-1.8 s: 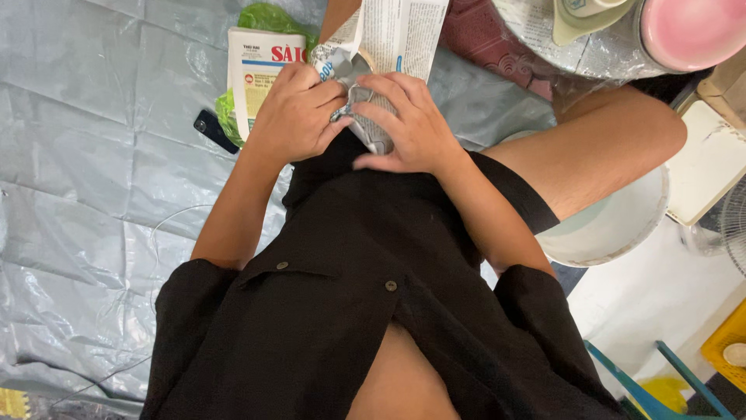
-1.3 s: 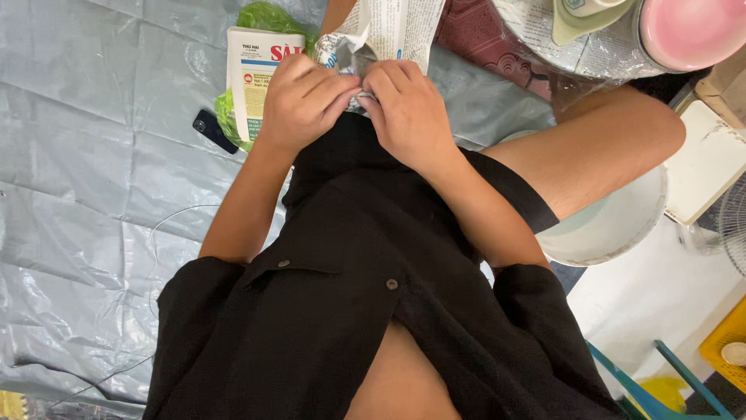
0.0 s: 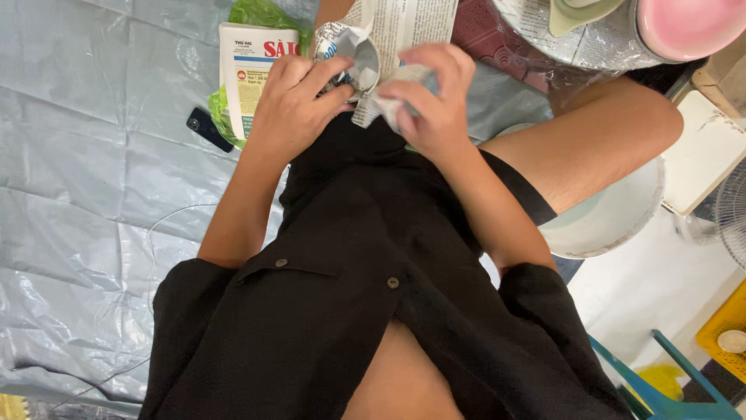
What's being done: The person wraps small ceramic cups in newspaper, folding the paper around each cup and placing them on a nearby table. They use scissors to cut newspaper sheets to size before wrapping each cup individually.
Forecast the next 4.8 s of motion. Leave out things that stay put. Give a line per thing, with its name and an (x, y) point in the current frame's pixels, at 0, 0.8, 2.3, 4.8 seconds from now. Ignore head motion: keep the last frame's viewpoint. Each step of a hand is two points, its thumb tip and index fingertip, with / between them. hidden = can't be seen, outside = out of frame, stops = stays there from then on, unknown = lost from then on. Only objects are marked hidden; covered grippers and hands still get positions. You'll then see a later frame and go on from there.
left hand: (347, 110)/(346, 93) (347, 102)/(353, 83) (347, 110)/(355, 88) (642, 39)/(695, 5)
right hand: (394, 95)/(390, 90) (356, 60)/outside (384, 113)/(367, 85) outside

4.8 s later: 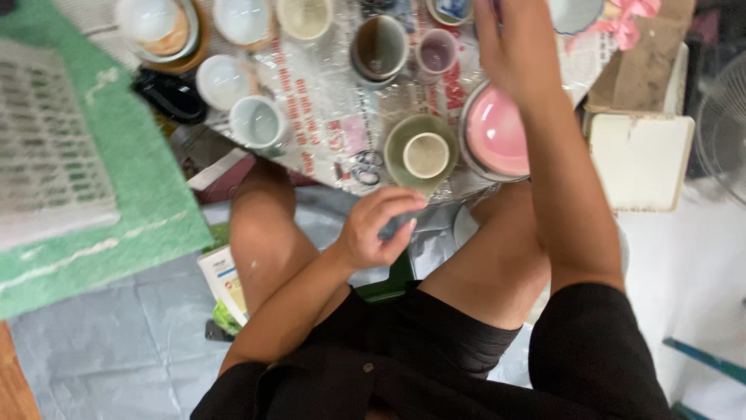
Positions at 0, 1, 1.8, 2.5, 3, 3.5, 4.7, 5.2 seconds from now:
small newspaper sheet with blue headlines: hidden hidden (208, 285) (248, 325) (289, 320) (278, 292) (269, 326) (270, 305)
left hand: (410, 218)/(417, 199) (224, 178)/(223, 170) (233, 300)/(182, 292) (313, 368)/(325, 360) (294, 381)/(289, 390) (233, 358)/(252, 355) (243, 334)/(239, 324) (258, 324)/(257, 315)
right hand: (477, 30)/(465, 11) (285, 314)/(271, 305) (270, 286)/(258, 272) (320, 365)/(328, 273) (330, 277)/(331, 247) (345, 257)/(355, 233) (311, 230)/(306, 213) unknown

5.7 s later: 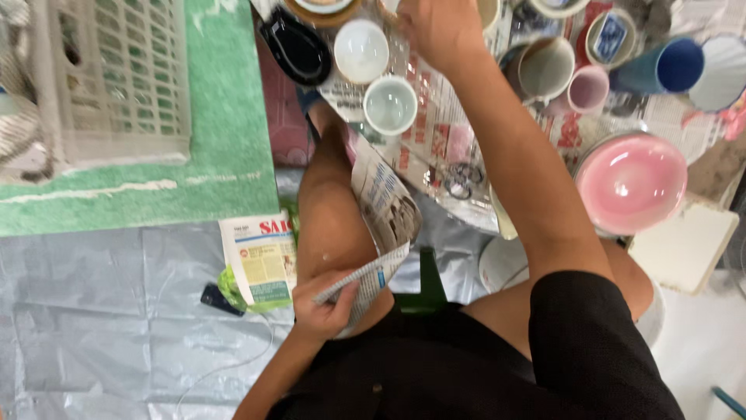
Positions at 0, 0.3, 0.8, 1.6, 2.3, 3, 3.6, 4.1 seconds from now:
white and orange ceramic cup: (390, 7) outside (415, 180) (359, 298) (358, 291) (361, 290) (359, 294) (355, 292)
small newspaper sheet with blue headlines: (375, 251) (375, 246) (346, 268) (344, 308) (363, 297) (369, 280) (372, 285) (366, 281)
left hand: (355, 279)/(356, 271) (353, 273)/(353, 266) (324, 273)/(321, 256) (296, 318)/(291, 306) (313, 330)/(322, 318) (351, 333)/(346, 308) (338, 316)/(327, 307) (320, 324)/(319, 328)
right hand: (406, 23)/(409, 19) outside (419, 223)/(427, 210) (372, 321)/(354, 318) (368, 316)/(351, 314) (364, 319)/(349, 307) (363, 318)/(343, 305) (362, 321)/(342, 306)

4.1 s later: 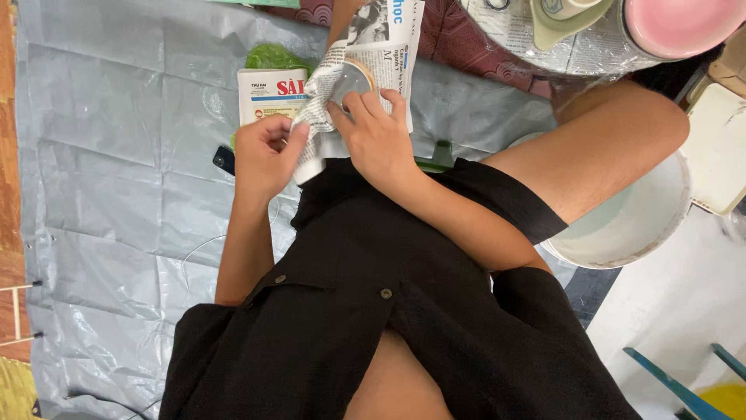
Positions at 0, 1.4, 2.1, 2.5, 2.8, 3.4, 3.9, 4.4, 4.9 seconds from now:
white and orange ceramic cup: (349, 86) (354, 76) (353, 87) (348, 77) (365, 79) (359, 72) (368, 79) (359, 99) (354, 102)
small newspaper sheet with blue headlines: (364, 79) (372, 60) (375, 78) (379, 81) (377, 72) (367, 70) (373, 80) (358, 98) (353, 102)
left hand: (306, 124)/(305, 133) (347, 104)/(340, 107) (360, 126)/(349, 114) (358, 117)/(345, 104) (362, 127)/(356, 114) (353, 131)/(350, 102) (359, 125)/(363, 109) (342, 124)/(358, 119) (354, 145)/(349, 109)
right hand: (352, 127)/(332, 100) (358, 115)/(362, 106) (400, 105)/(411, 92) (423, 122)/(406, 113) (374, 141)/(371, 114) (374, 133)/(366, 112) (425, 48)/(405, 41) (374, 94)/(367, 80) (368, 134)/(368, 108)

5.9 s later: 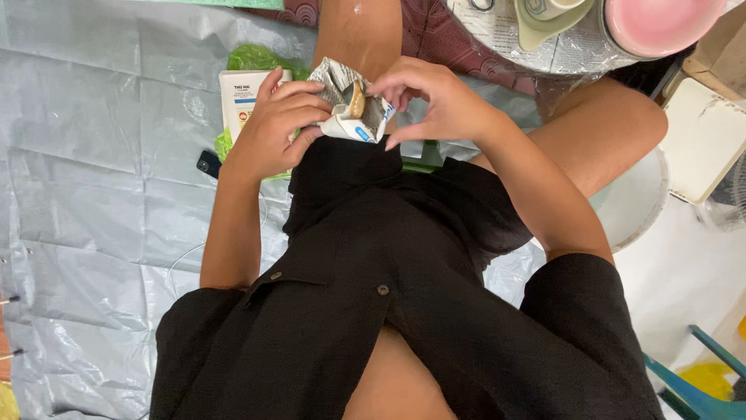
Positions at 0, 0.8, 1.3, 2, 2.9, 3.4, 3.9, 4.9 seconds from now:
white and orange ceramic cup: (349, 103) (347, 92) (343, 91) (395, 54) hidden hidden hidden hidden
small newspaper sheet with blue headlines: (350, 103) (354, 92) (343, 84) (394, 51) hidden hidden hidden hidden
large newspaper with red masthead: (241, 105) (241, 105) (241, 105) (241, 105) (241, 105) (241, 105) (241, 105) (174, 142)
left hand: (322, 132)/(327, 124) (312, 108)/(321, 112) (321, 113)/(324, 117) (367, 88)/(356, 42) outside outside outside (182, 139)/(177, 132)
right hand: (389, 145)/(370, 87) (397, 110)/(399, 112) (357, 126)/(341, 101) (411, 106)/(403, 89) unknown

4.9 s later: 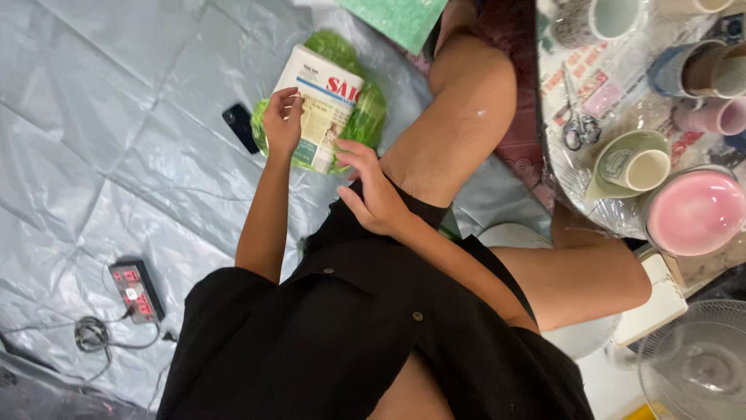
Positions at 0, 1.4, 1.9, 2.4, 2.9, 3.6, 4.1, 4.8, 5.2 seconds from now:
large newspaper with red masthead: (315, 107) (316, 70) (386, 121) (457, 150) (449, 146) (437, 156) (375, 139) (326, 177) (332, 171)
left hand: (300, 97)/(297, 88) (312, 102)/(304, 95) (427, 235)/(421, 221) (465, 298)/(504, 271) (453, 267)/(503, 256) (481, 249)/(523, 252) (319, 169)/(286, 118) (226, 229)/(167, 171) (297, 175)/(267, 163)
right hand: (342, 189)/(340, 153) (339, 157)/(339, 126) (437, 215)/(420, 178) (543, 222)/(533, 195) (555, 221)/(524, 187) (533, 228)/(512, 186) (487, 215)/(501, 187) (457, 210)/(476, 176) (420, 290)/(457, 217)

